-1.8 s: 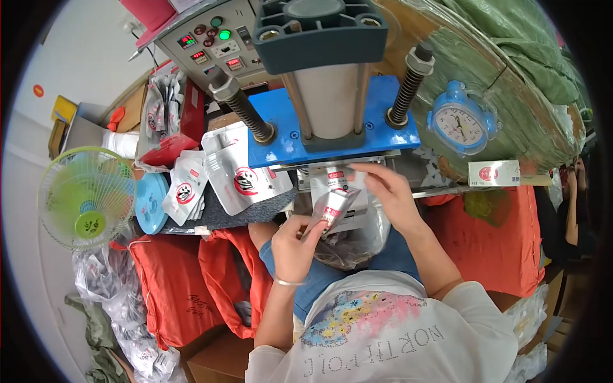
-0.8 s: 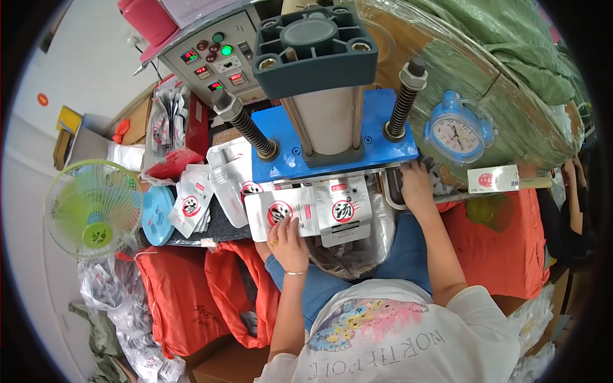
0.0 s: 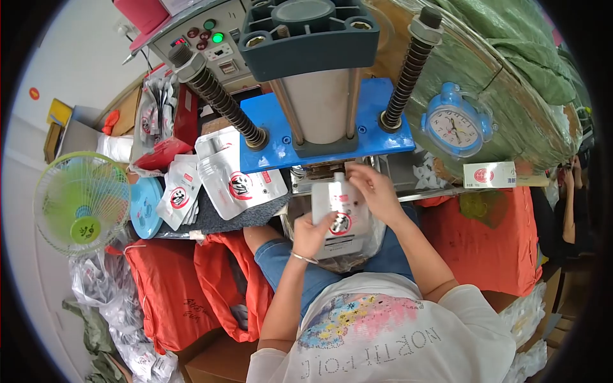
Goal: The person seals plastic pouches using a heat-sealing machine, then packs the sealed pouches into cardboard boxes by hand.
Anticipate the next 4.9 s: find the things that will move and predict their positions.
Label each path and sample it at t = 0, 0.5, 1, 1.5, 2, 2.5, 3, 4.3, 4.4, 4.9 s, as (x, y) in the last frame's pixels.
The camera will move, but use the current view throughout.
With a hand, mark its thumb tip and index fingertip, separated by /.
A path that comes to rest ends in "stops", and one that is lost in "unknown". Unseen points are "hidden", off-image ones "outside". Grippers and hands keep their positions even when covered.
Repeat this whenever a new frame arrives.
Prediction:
silver pouch with red logo: (339, 218) (333, 202) (333, 202) hidden hidden hidden hidden hidden hidden hidden
silver pouch with red logo: (243, 185) (242, 184) (332, 214) (333, 201) (333, 202) hidden hidden hidden hidden hidden
silver pouch with red logo: hidden hidden (245, 187) (245, 187) (268, 206) (295, 213) (339, 219) hidden hidden hidden
silver pouch with red logo: hidden hidden hidden hidden (258, 190) (258, 190) (258, 190) (338, 221) (334, 218) (335, 202)
small white plastic spout: hidden hidden hidden hidden hidden (358, 247) (343, 180) hidden hidden hidden
left hand: (333, 213)/(332, 214) (284, 205)/(259, 190) (323, 229)/(315, 231) (322, 194)/(316, 199) (279, 228)/(276, 209) (286, 229)/(282, 227) (333, 214)/(329, 217) (330, 219)/(328, 226) (329, 210)/(329, 213) (267, 186)/(258, 183)
right hand: (358, 177)/(355, 172) (387, 149)/(388, 145) (347, 188)/(347, 177) (397, 160)/(394, 146) (440, 356)/(427, 364) (375, 257)/(361, 239) (362, 185)/(358, 173) (345, 190)/(341, 184) (360, 181)/(359, 169) (388, 170)/(390, 159)

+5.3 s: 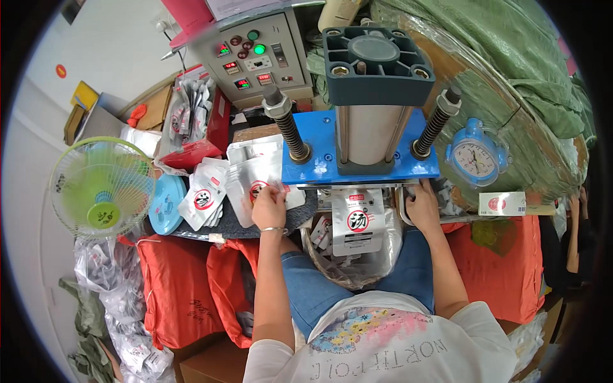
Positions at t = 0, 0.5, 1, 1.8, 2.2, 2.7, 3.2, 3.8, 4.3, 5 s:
silver pouch with red logo: (263, 192) (309, 221) (359, 237) (358, 218) (371, 226) (371, 226) hidden hidden hidden hidden
silver pouch with red logo: hidden (284, 205) hidden hidden hidden hidden (328, 248) (369, 264) (368, 238) (356, 221)
left hand: (282, 194)/(276, 193) (306, 232)/(302, 230) (352, 237)/(349, 240) (342, 207)/(341, 212) (346, 241)/(343, 233) (337, 229)/(336, 225) (308, 247)/(310, 248) (367, 273)/(363, 265) (363, 246)/(359, 249) (317, 209)/(287, 195)
right hand: (413, 197)/(414, 182) (395, 208)/(397, 198) (372, 203)/(369, 198) (415, 207)/(416, 200) (412, 197)/(413, 189) (412, 196)/(413, 188) (383, 251)/(376, 238) (388, 250)/(388, 248) (372, 212)/(372, 206) (423, 195)/(423, 187)

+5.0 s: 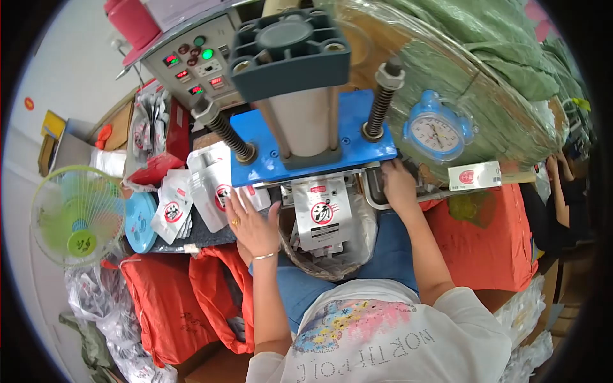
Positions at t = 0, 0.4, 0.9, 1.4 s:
silver pouch with red logo: (228, 196) (253, 216) (329, 226) (325, 211)
left hand: (280, 207)/(248, 196) (263, 229)/(263, 224) (323, 229)/(319, 237) (311, 200)/(309, 204)
right hand: (389, 177)/(388, 169) (387, 171)/(386, 164) (329, 200)/(324, 193) (390, 191)/(389, 183)

